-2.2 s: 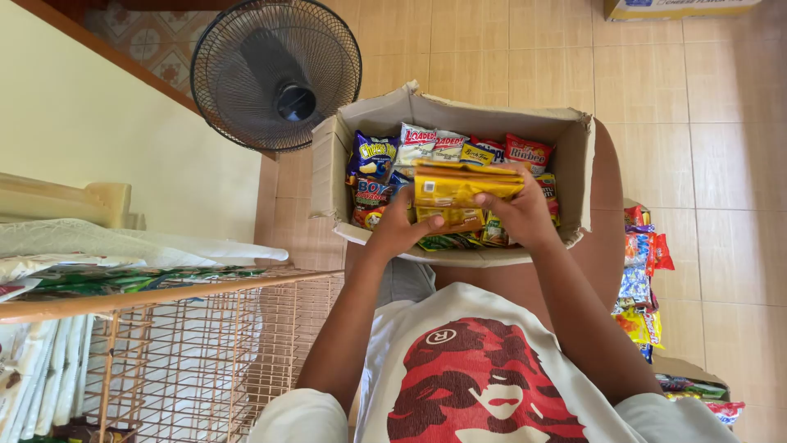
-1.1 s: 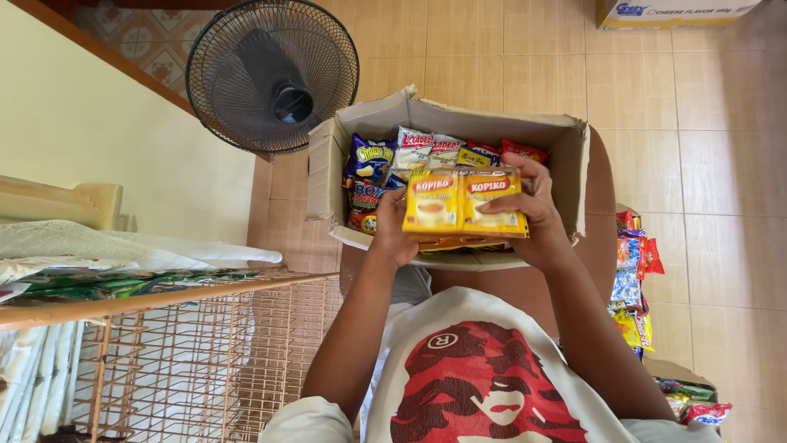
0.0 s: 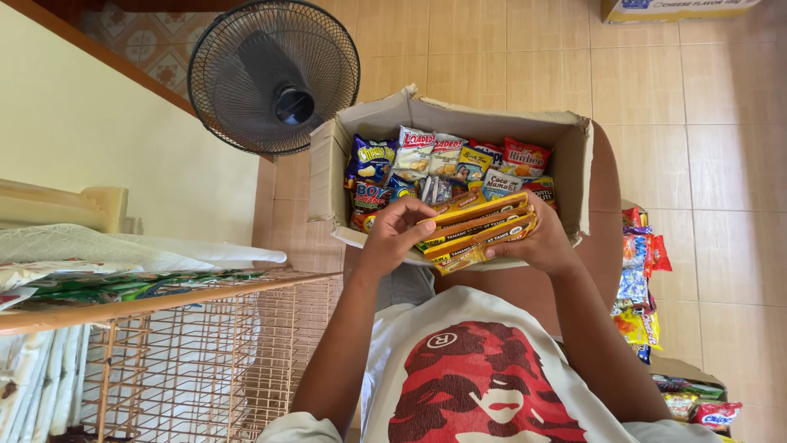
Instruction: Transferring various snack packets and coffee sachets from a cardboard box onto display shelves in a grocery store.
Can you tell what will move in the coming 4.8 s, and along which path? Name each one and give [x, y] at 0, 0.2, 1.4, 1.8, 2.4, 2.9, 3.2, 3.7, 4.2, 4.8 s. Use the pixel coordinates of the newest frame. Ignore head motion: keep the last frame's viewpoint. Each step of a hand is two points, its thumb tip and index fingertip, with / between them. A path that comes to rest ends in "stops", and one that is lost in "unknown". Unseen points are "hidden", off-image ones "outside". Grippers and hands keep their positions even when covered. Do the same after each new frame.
stack of yellow Kopiko coffee sachets: [477, 229] [473, 229] [463, 231] [466, 223] [474, 220] [475, 228] [476, 228] [479, 219] [471, 215] [456, 223]
left hand: [432, 226]/[431, 217] [429, 223]/[432, 217] [452, 221]/[448, 211] [451, 226]/[447, 223] [469, 220]/[466, 216] [489, 216]/[486, 210] [489, 210]/[483, 209] [437, 233]/[442, 206] [446, 208]/[429, 206] [431, 198]/[443, 208]
right hand: [487, 252]/[498, 207] [485, 252]/[493, 204] [471, 254]/[478, 203] [469, 261]/[473, 216] [470, 258]/[481, 210] [471, 263]/[481, 230] [467, 263]/[475, 225] [488, 223]/[493, 198] [499, 199]/[514, 186] [471, 266]/[478, 208]

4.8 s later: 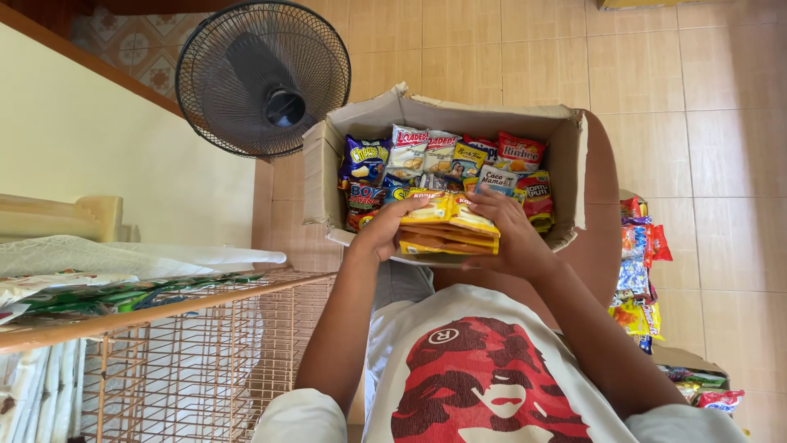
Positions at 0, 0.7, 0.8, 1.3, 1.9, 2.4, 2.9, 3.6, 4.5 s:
stack of yellow Kopiko coffee sachets: [449, 223] [459, 215] [458, 216] [462, 216] [464, 223] [461, 227] [467, 225] [471, 225] [474, 228]
left hand: [423, 198]/[436, 207] [445, 239]/[420, 183] [447, 228]/[428, 188] [434, 208]/[409, 172] [433, 225]/[426, 209] [428, 222]/[426, 221] [456, 223]/[447, 214] [472, 219]/[467, 214] [482, 217]/[474, 213]
right hand: [464, 266]/[470, 208] [473, 235]/[471, 205] [476, 231]/[470, 207] [477, 253]/[464, 207] [479, 260]/[464, 216] [481, 258]/[467, 212] [475, 255]/[468, 211] [471, 256]/[466, 212] [465, 258]/[463, 214]

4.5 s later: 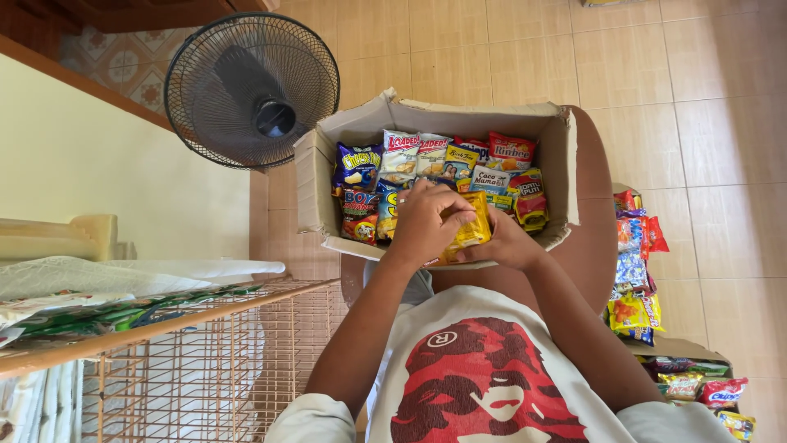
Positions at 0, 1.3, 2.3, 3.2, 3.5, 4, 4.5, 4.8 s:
stack of yellow Kopiko coffee sachets: [467, 228] [482, 191] [456, 229] [464, 223] [453, 226] [457, 239] [462, 241] [456, 252]
left hand: [474, 216]/[466, 213] [441, 200]/[446, 211] [425, 225]/[439, 195] [450, 251]/[429, 193] [439, 243]/[416, 194] [406, 214]/[407, 203] [416, 214]/[412, 213] [436, 221]/[432, 211]
right hand: [460, 258]/[457, 214] [487, 209]/[495, 180] [509, 249]/[488, 183] [473, 246]/[493, 191] [460, 263]/[479, 180] [473, 269]/[473, 198] [479, 268]/[475, 199] [476, 274]/[468, 212]

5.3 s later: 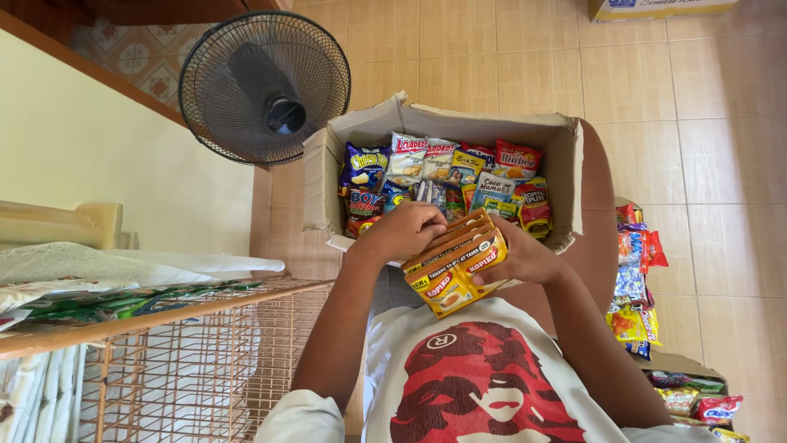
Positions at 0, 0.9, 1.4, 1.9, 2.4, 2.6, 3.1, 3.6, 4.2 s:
stack of yellow Kopiko coffee sachets: [455, 262] [458, 269] [457, 274] [455, 274] [455, 276] [458, 264] [491, 196] [485, 203] [477, 218]
left hand: [445, 229]/[441, 228] [464, 225]/[460, 224] [470, 220]/[467, 221] [458, 234]/[456, 234] [441, 253]/[442, 251] [441, 236]/[434, 233] [423, 238]/[427, 240] [421, 195]/[459, 202] [426, 199]/[454, 202]
right hand: [476, 282]/[465, 225] [478, 290]/[461, 234] [476, 295]/[456, 240] [474, 291]/[455, 239] [473, 293]/[455, 246] [472, 279]/[455, 234] [523, 192]/[503, 179] [504, 202]/[488, 195] [498, 217]/[485, 209]

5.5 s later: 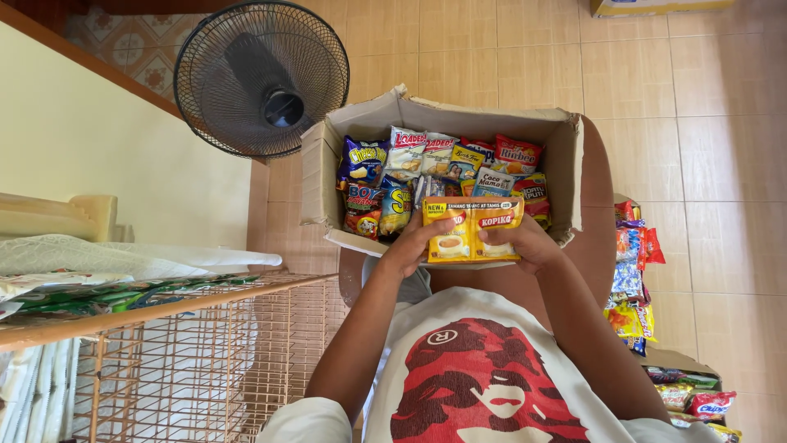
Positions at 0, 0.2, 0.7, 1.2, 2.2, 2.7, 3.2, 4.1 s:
stack of yellow Kopiko coffee sachets: [473, 229] [472, 231] [472, 236] [453, 241] [254, 361] [23, 424] [21, 398] [63, 379]
left hand: [450, 222]/[447, 204] [447, 226]/[442, 199] [446, 231]/[443, 204] [435, 237]/[431, 218] outside/[141, 424] outside outside outside
right hand: [483, 237]/[477, 209] [483, 240]/[504, 188] [491, 225]/[511, 191] [471, 222]/[483, 197] [206, 400]/[182, 314] outside outside outside

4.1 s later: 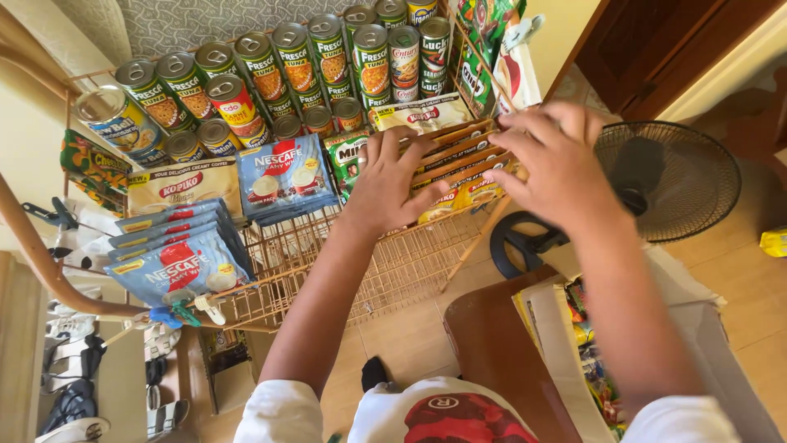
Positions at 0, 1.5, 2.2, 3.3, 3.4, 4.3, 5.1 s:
white and blue Coco Mama pouch: [655, 423] [655, 423] [655, 423] [655, 423] [655, 423] [646, 404] [668, 407]
small pink and white packet: hidden hidden hidden [629, 409] [632, 400] [667, 336] hidden
left hand: [445, 186]/[430, 139] [497, 222]/[504, 196] [628, 388]/[630, 385] [626, 401]/[619, 398] [628, 392]/[619, 391] [660, 332]/[661, 330] [621, 380]/[640, 377]
right hand: [488, 181]/[496, 141] [504, 318]/[547, 285] outside outside outside [642, 413]/[663, 436] [662, 398]/[673, 399]

